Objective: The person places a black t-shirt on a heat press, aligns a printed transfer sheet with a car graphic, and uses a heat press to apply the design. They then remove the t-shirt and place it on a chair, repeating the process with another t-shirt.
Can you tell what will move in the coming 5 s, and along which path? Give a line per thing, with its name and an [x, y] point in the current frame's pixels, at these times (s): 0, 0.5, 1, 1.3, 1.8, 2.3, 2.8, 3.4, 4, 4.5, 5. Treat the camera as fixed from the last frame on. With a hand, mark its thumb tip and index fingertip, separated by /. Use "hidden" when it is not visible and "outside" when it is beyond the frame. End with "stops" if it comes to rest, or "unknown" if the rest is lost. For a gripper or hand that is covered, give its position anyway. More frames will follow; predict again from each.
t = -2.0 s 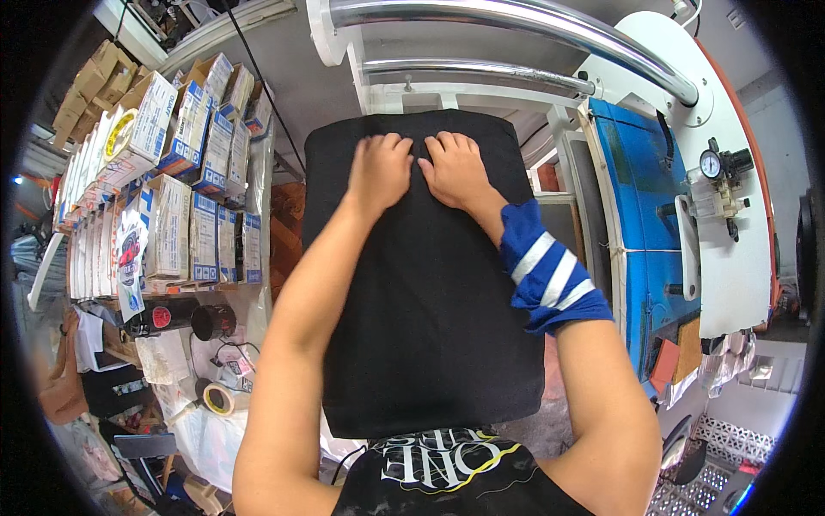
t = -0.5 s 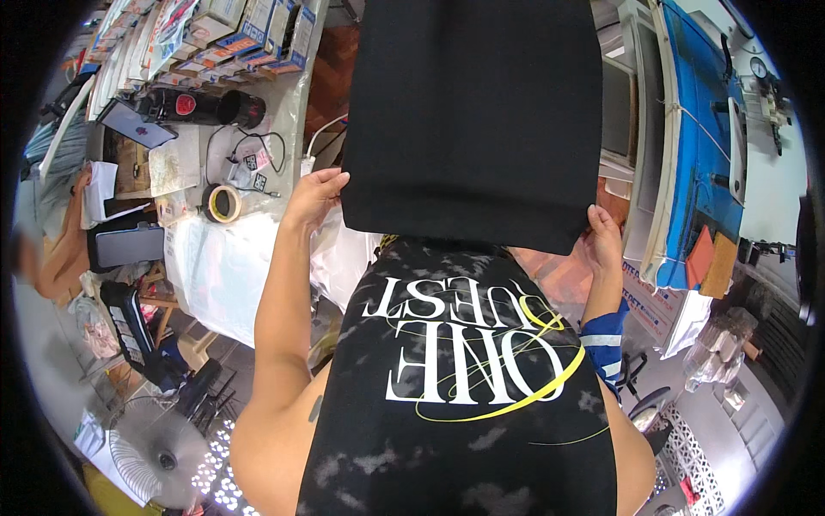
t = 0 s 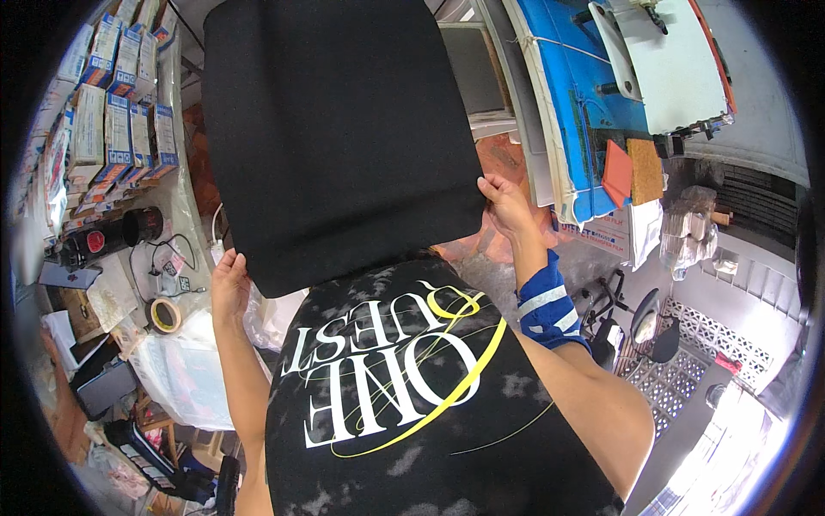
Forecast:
black t-shirt: [342, 135] [320, 102] [329, 99] [330, 96] [322, 84] [325, 94] [325, 109] stops
red car graphic transfer sheet: [187, 374] [187, 374] [187, 374] [187, 374] [187, 374] [187, 374] [187, 374] [187, 374] [199, 425] [204, 433] [208, 432]
left hand: [241, 255]/[245, 248] [201, 81]/[201, 73] [187, 62]/[192, 63] [206, 49]/[205, 55] [223, 21]/[223, 14] [215, 26]/[205, 33] [200, 69]/[200, 73] [265, 259]/[266, 256] [232, 339]/[222, 350] [217, 370]/[213, 372] [220, 373]/[208, 372]
right hand: [478, 179]/[471, 179] [432, 23]/[438, 22] outside/[428, 2] outside/[439, 7] outside outside [446, 16]/[446, 21] [482, 169]/[481, 171] [356, 164]/[352, 145] [354, 168]/[347, 148] [360, 173]/[348, 148]

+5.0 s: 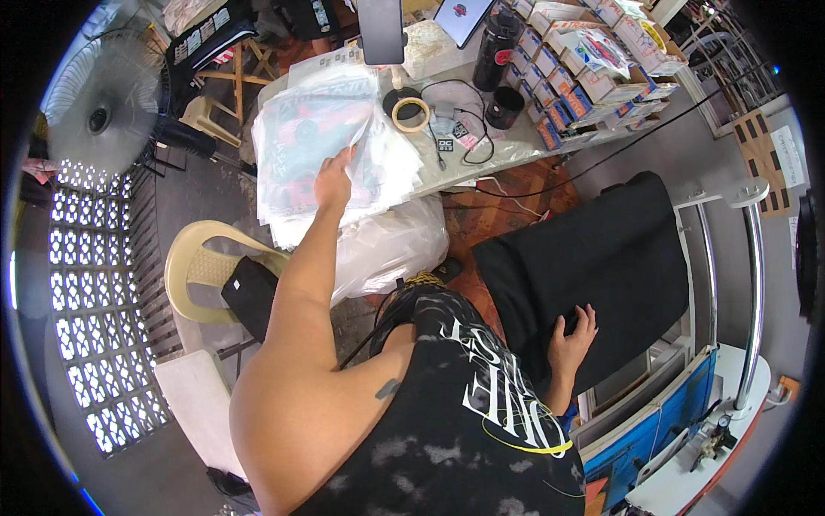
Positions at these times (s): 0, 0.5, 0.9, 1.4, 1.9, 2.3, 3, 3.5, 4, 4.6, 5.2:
red car graphic transfer sheet: [313, 148] [307, 129] [414, 155] [662, 327] [629, 307] [626, 304] [632, 287] [611, 267] stops
left hand: [343, 165]/[343, 151] [300, 135]/[300, 139] [379, 180]/[379, 180] [599, 173]/[601, 174] [556, 201]/[557, 219] [555, 199]/[556, 224] [557, 211]/[552, 234] [461, 32]/[458, 37] [465, 12]/[435, 12] [470, 12]/[455, 17] [461, 16]/[436, 10]
right hand: [562, 319]/[578, 307] [560, 317]/[576, 305] [554, 310]/[555, 303] [630, 378]/[623, 355] [595, 376]/[598, 374] [618, 511]/[621, 515] [594, 388]/[614, 371] [572, 357]/[593, 360] [570, 363]/[589, 366] stops

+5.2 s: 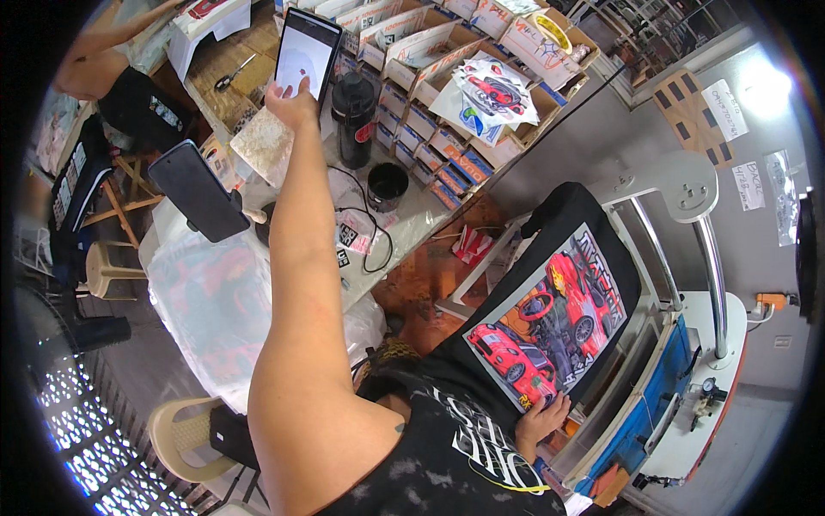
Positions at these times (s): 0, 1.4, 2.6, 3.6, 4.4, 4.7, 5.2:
left hand: [305, 80]/[274, 84] [295, 91]/[276, 78] [290, 154]/[270, 143] [386, 230]/[378, 237] [474, 314]/[469, 288] [476, 310]/[465, 286] [473, 283]/[467, 277]
right hand: [543, 399]/[563, 393] [544, 399]/[564, 393] [545, 396]/[564, 391] [547, 390]/[566, 385] [459, 456]/[459, 452] [518, 455]/[521, 450] [708, 445]/[713, 447]

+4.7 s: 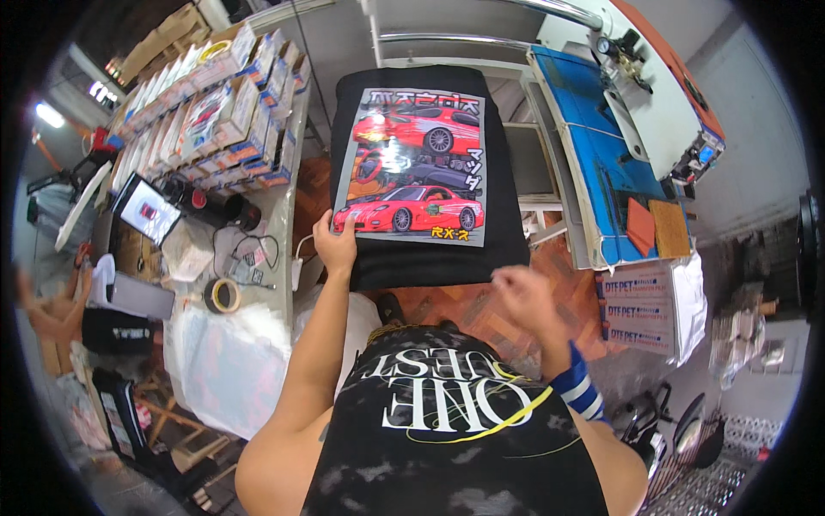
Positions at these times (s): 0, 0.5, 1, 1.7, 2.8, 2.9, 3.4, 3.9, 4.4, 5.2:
red car graphic transfer sheet: [415, 165] [410, 163] [410, 168] [407, 168] [404, 147] [405, 151] [411, 148] [406, 155] [408, 156] [410, 168]
black-handled scissors: hidden [696, 93] [708, 95] [706, 86] [559, 205] [522, 217] [485, 264] [475, 252] [476, 245] [478, 238]
left hand: [351, 217]/[330, 211] [322, 204]/[320, 205] [292, 215]/[315, 209] [314, 211]/[319, 211] [373, 168]/[371, 146] [434, 165]/[413, 144] [432, 195]/[435, 172] [458, 216]/[458, 194] [461, 214]/[466, 208] [472, 220]/[476, 215]
right hand: [498, 281]/[498, 275] [690, 88]/[701, 85] [707, 90]/[711, 94] [712, 96]/[717, 88] [557, 212]/[556, 195] [520, 230]/[518, 218] [485, 275]/[480, 268] [470, 261]/[471, 254] [470, 247]/[470, 245] [474, 227]/[469, 225]

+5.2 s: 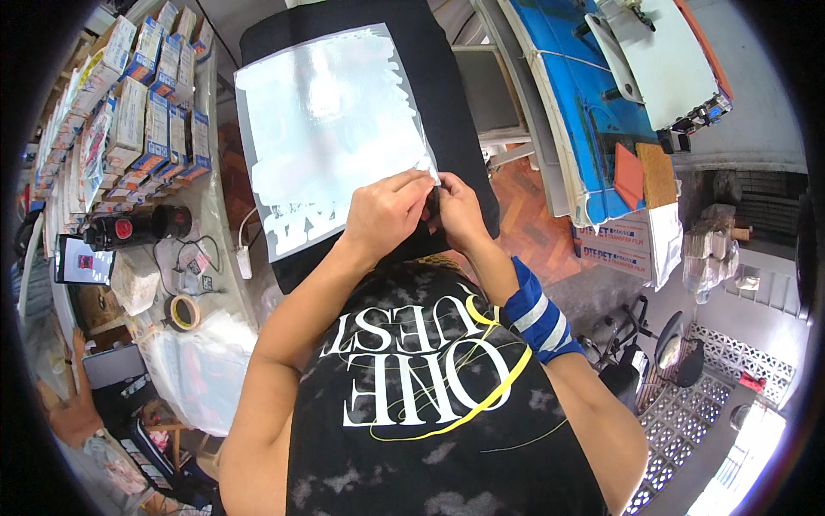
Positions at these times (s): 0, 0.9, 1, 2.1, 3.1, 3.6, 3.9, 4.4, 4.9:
red car graphic transfer sheet: [335, 135] [330, 150] [329, 155] [330, 166] [290, 113] [293, 107] [296, 113] [303, 133] [304, 136]
black-handled scissors: [433, 196] [430, 156] [428, 149] [422, 111] [445, 199] [411, 200] [422, 204] [409, 191] [407, 198]
left hand: [424, 189]/[428, 181] [406, 210]/[408, 205] [405, 216]/[407, 211] [403, 243]/[407, 237] [239, 219]/[241, 214] [371, 151]/[350, 118] [366, 168]/[363, 145] [380, 201]/[379, 179] unknown
right hand: [427, 184]/[421, 180] [423, 160]/[422, 162] [421, 155]/[420, 159] [414, 111]/[412, 112] [448, 223]/[443, 209] [412, 214]/[410, 211] [424, 220]/[420, 215] [407, 203]/[406, 199] [402, 207]/[401, 199]

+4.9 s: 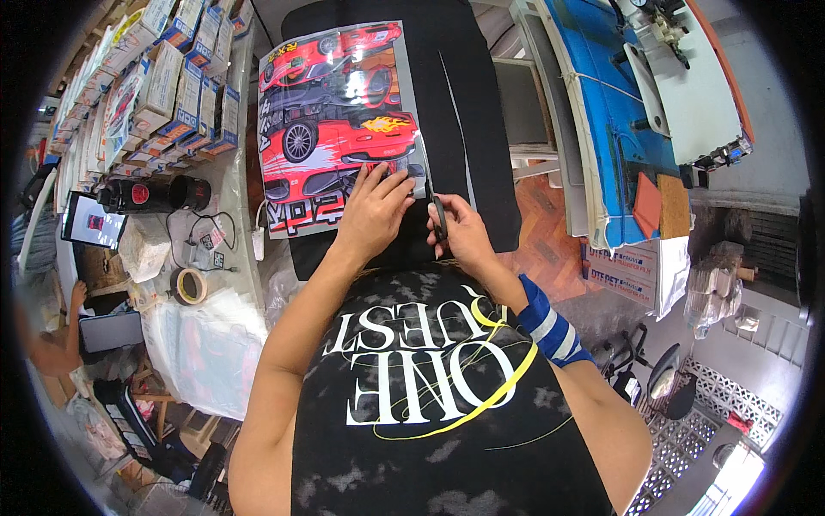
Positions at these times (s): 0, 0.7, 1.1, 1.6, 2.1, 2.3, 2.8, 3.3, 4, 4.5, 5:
red car graphic transfer sheet: [339, 126] [341, 130] [342, 137] [343, 152] [346, 161] [346, 164] stops
black-handled scissors: [434, 200] [433, 186] [435, 163] [433, 124] [438, 114] [438, 117] [452, 106] [559, 162] [757, 89] hidden hidden
thin film offcut strip: [459, 125] [459, 125] [459, 125] [459, 125] [459, 125] [459, 125] [459, 125] [459, 125] [457, 229] hidden hidden
thin film offcut strip: hidden hidden hidden hidden hidden hidden [436, 76] [436, 76] [515, 134] hidden hidden
right hand: [429, 208]/[427, 200] [424, 188]/[425, 184] [426, 160]/[425, 161] [426, 126]/[420, 127] [429, 110]/[427, 115] [429, 114]/[427, 117] [446, 111]/[446, 110] [554, 170]/[556, 151] [750, 71]/[751, 76] [700, 7]/outside [261, 483]/[263, 476]

